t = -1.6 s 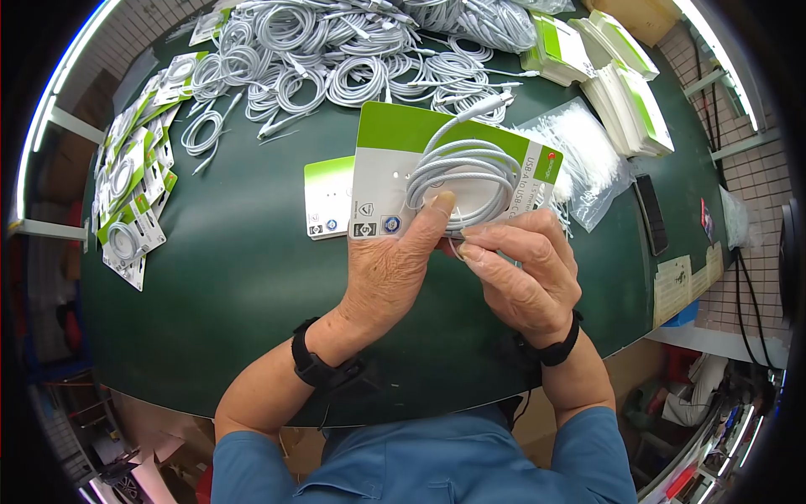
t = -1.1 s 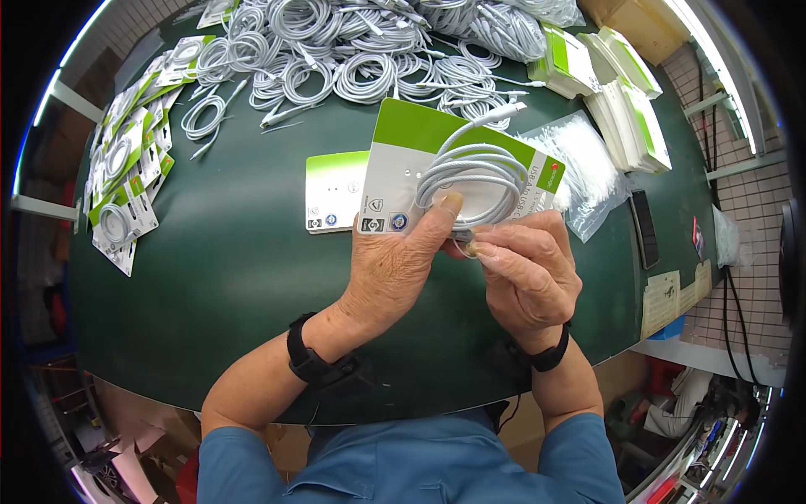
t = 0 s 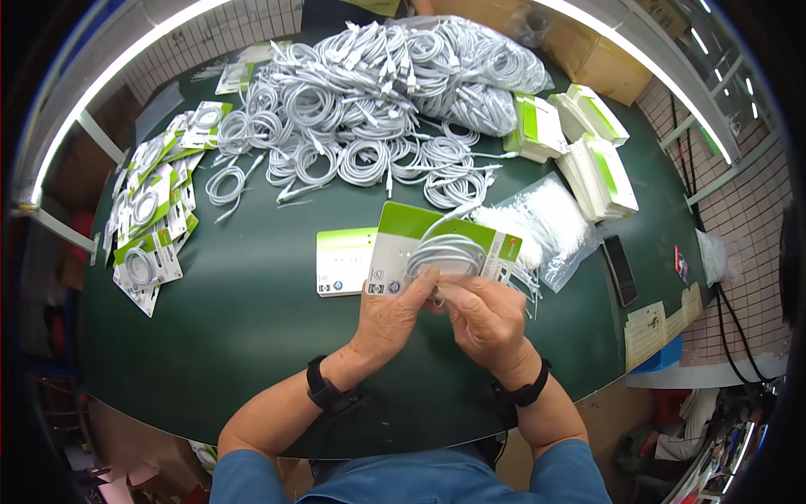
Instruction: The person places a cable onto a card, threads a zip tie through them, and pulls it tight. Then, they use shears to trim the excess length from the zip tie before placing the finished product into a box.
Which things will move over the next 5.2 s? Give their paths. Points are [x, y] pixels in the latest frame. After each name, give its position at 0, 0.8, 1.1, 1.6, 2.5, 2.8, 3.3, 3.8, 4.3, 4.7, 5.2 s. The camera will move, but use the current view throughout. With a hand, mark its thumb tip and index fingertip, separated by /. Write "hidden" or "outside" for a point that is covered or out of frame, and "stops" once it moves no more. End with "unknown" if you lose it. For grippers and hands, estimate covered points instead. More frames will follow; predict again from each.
green and white packaging card: [441, 253] [463, 265] [475, 281] [477, 286] [464, 298] [455, 299] [442, 265] [424, 297] [429, 318] [429, 314] [425, 304]
coiled white USB cable: [446, 258] [461, 271] [473, 291] [473, 296] [466, 308] [448, 318] [440, 272] [430, 307] [432, 316] [428, 313] [426, 307]
white zip tie: [436, 296] [447, 307] [457, 323] [459, 324] [451, 334] [478, 279] hidden hidden hidden hidden hidden
left hand: [434, 270]/[436, 265] [446, 277]/[447, 254] [459, 294]/[461, 270] [461, 295]/[464, 278] [456, 313]/[456, 293] [451, 309]/[447, 283] [436, 285]/[431, 261] [412, 305]/[424, 251] [411, 310]/[438, 278] [405, 307]/[416, 290] [405, 304]/[416, 294]
right hand: [446, 297]/[445, 286] [511, 251]/[504, 232] [496, 309]/[481, 281] [490, 311]/[478, 291] [459, 277]/[461, 277] [481, 274]/[481, 282] [490, 263]/[483, 245] [466, 285]/[463, 271] [445, 303]/[452, 283] [443, 297]/[465, 287] [440, 297]/[459, 286]

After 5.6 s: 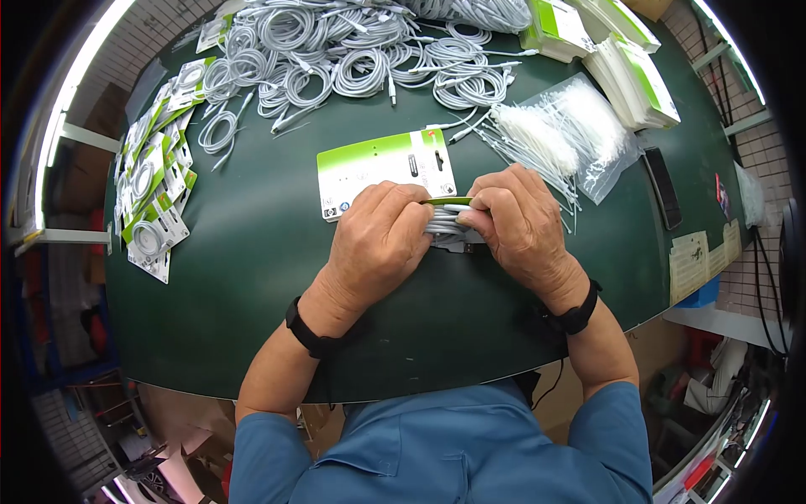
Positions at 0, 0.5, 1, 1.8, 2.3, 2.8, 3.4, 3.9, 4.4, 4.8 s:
green and white packaging card: [446, 223] [444, 221] [456, 221] [427, 199] [479, 259] [482, 255] stops
coiled white USB cable: [447, 224] [444, 225] [447, 225] [421, 207] [475, 264] [480, 259] stops
white zip tie: [552, 265] [541, 250] [532, 240] [515, 232] [522, 190] [491, 182] [490, 191] [487, 196] [482, 202] [490, 210]
left hand: [415, 225]/[424, 212] [413, 227]/[425, 213] [416, 226]/[425, 215] [386, 208]/[390, 193] [443, 258]/[458, 249] [447, 258]/[462, 248] stops
right hand: [460, 217]/[482, 206] [464, 216]/[481, 209] [531, 210]/[543, 206] [525, 230]/[534, 234] [508, 156]/[507, 168] [475, 176]/[480, 185] [468, 185]/[474, 194] [466, 190]/[474, 202] [460, 203]/[468, 211] [467, 203]/[470, 209]

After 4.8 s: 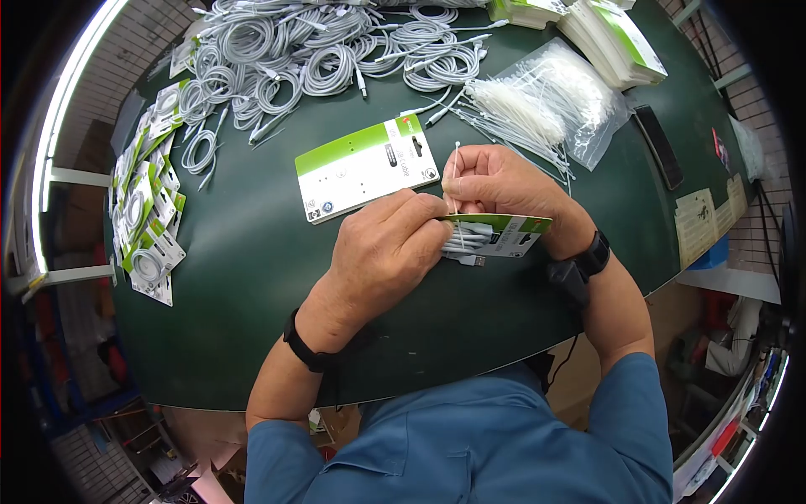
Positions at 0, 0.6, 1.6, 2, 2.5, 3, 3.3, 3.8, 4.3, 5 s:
green and white packaging card: [469, 236] [468, 238] [468, 243] [446, 236] [448, 247] [451, 252] [451, 255] [449, 257] [450, 257] [441, 254]
coiled white USB cable: [465, 239] [465, 244] [463, 249] [442, 240] [443, 243] [444, 246] [447, 249] [446, 252] [446, 252] [437, 251]
white zip tie: [453, 189] [456, 199] [455, 211] [449, 191] [440, 197] [436, 189] [436, 188] [438, 189] [437, 188] [451, 239]
left hand: [433, 240]/[441, 231] [433, 245]/[441, 236] [436, 244]/[439, 236] [415, 233]/[421, 215] [417, 231]/[423, 212] [420, 231]/[424, 216] [423, 235]/[430, 219] stops
right hand: [445, 186]/[451, 191] [452, 178]/[453, 188] [449, 207]/[443, 205] [492, 123]/[484, 117] [434, 206]/[452, 198] [426, 197]/[438, 188] [429, 193]/[441, 186] [432, 185]/[443, 178] [433, 182]/[446, 175] [441, 234]/[422, 226]

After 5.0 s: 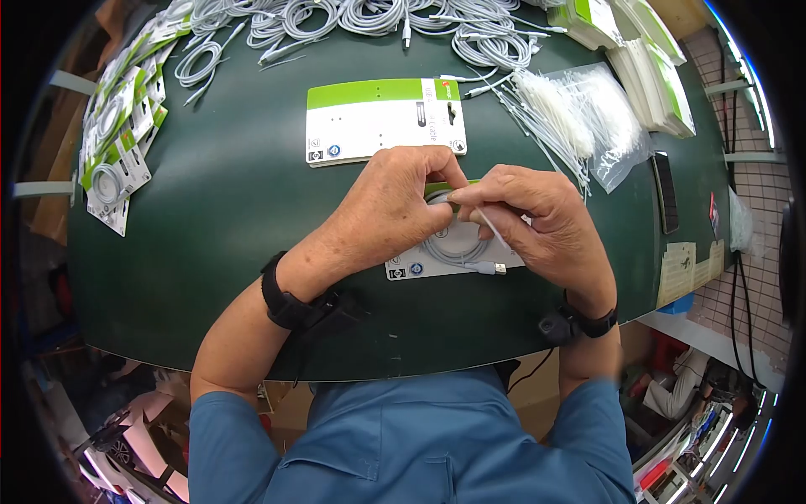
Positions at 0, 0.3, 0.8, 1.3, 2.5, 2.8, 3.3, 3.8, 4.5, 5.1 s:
green and white packaging card: [458, 234] [457, 230] [448, 230] [452, 226] [447, 228] [445, 228] [453, 231] [458, 225] [485, 228] [495, 249]
coiled white USB cable: [455, 229] [454, 227] [452, 225] [450, 222] [445, 223] [444, 223] [443, 225] [438, 247] [459, 233] [476, 252]
white zip tie: [485, 220] [480, 231] [467, 207] [482, 204] [478, 201] [472, 200] [456, 198] hidden hidden hidden
left hand: [445, 207]/[450, 195] [445, 202]/[453, 188] [436, 198]/[446, 180] [430, 196]/[448, 183] [432, 199]/[446, 186] [428, 198]/[447, 183] [430, 203]/[445, 186] [441, 204]/[450, 188] [443, 203]/[456, 186] [452, 219]/[475, 213]
right hand: [474, 212]/[457, 197] [482, 219]/[462, 202] [477, 209]/[475, 204] [475, 207]/[505, 212] [469, 209]/[499, 216] [466, 207]/[493, 213] [467, 229]/[474, 222] [471, 228]/[486, 226] [498, 219]/[463, 189] [481, 196]/[463, 202]

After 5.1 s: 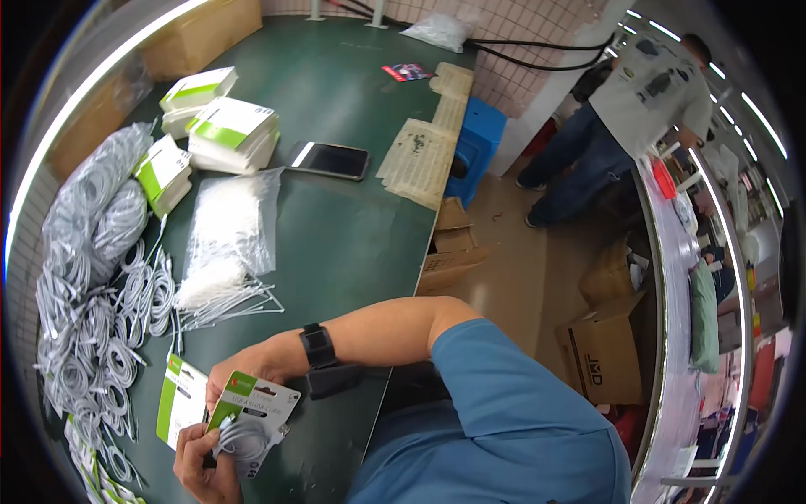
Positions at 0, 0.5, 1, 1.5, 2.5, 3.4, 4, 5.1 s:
green and white packaging card: [248, 425] [260, 424] [265, 411] [245, 422] [233, 421] [218, 422] [219, 423] [190, 415]
coiled white USB cable: [242, 440] [258, 436] [265, 426] [246, 428] [236, 427] [222, 425] [222, 425] [197, 426]
white zip tie: hidden hidden hidden [221, 397] [195, 403] hidden hidden hidden
left hand: [217, 445]/[212, 438] [236, 440]/[233, 425] [247, 434]/[237, 429] [242, 434]/[225, 416] [232, 436]/[212, 414] [217, 420]/[209, 417] [212, 429]/[207, 422] [189, 431]/[174, 424]
right hand: [215, 418]/[221, 423] [212, 407]/[222, 408] [212, 395]/[221, 400] [201, 386]/[214, 391] [190, 367]/[194, 368] [213, 399]/[200, 399] [211, 397]/[200, 397] [202, 407]/[172, 408]

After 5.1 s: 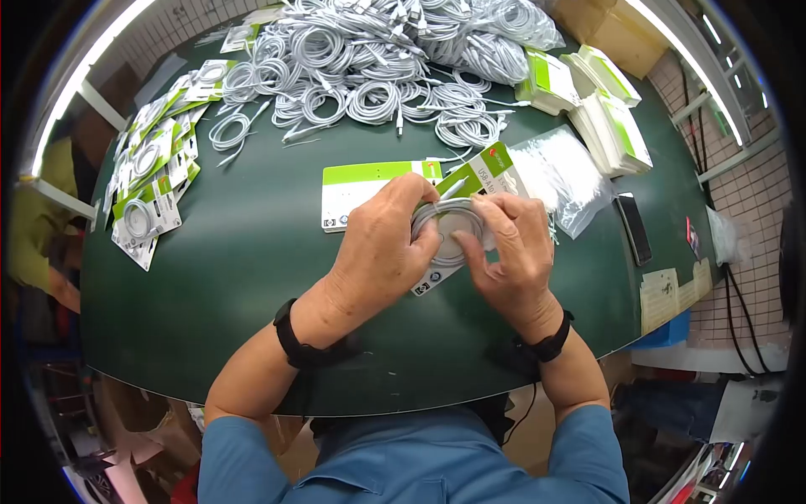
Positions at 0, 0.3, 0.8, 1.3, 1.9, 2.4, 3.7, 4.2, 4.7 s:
green and white packaging card: [461, 220] [462, 222] [462, 230] [456, 231] [460, 215] [457, 217] [449, 220] [452, 227] [458, 240]
coiled white USB cable: [448, 232] [451, 237] [456, 247] [452, 246] [454, 233] [450, 235] [453, 222] [458, 229] [460, 242]
left hand: [426, 221]/[428, 200] [432, 227]/[445, 207] [435, 231]/[447, 213] [440, 230]/[451, 212] [438, 222]/[450, 204] [434, 220]/[444, 207] [439, 213]/[416, 180] [447, 219]/[434, 195] [448, 232]/[438, 207]

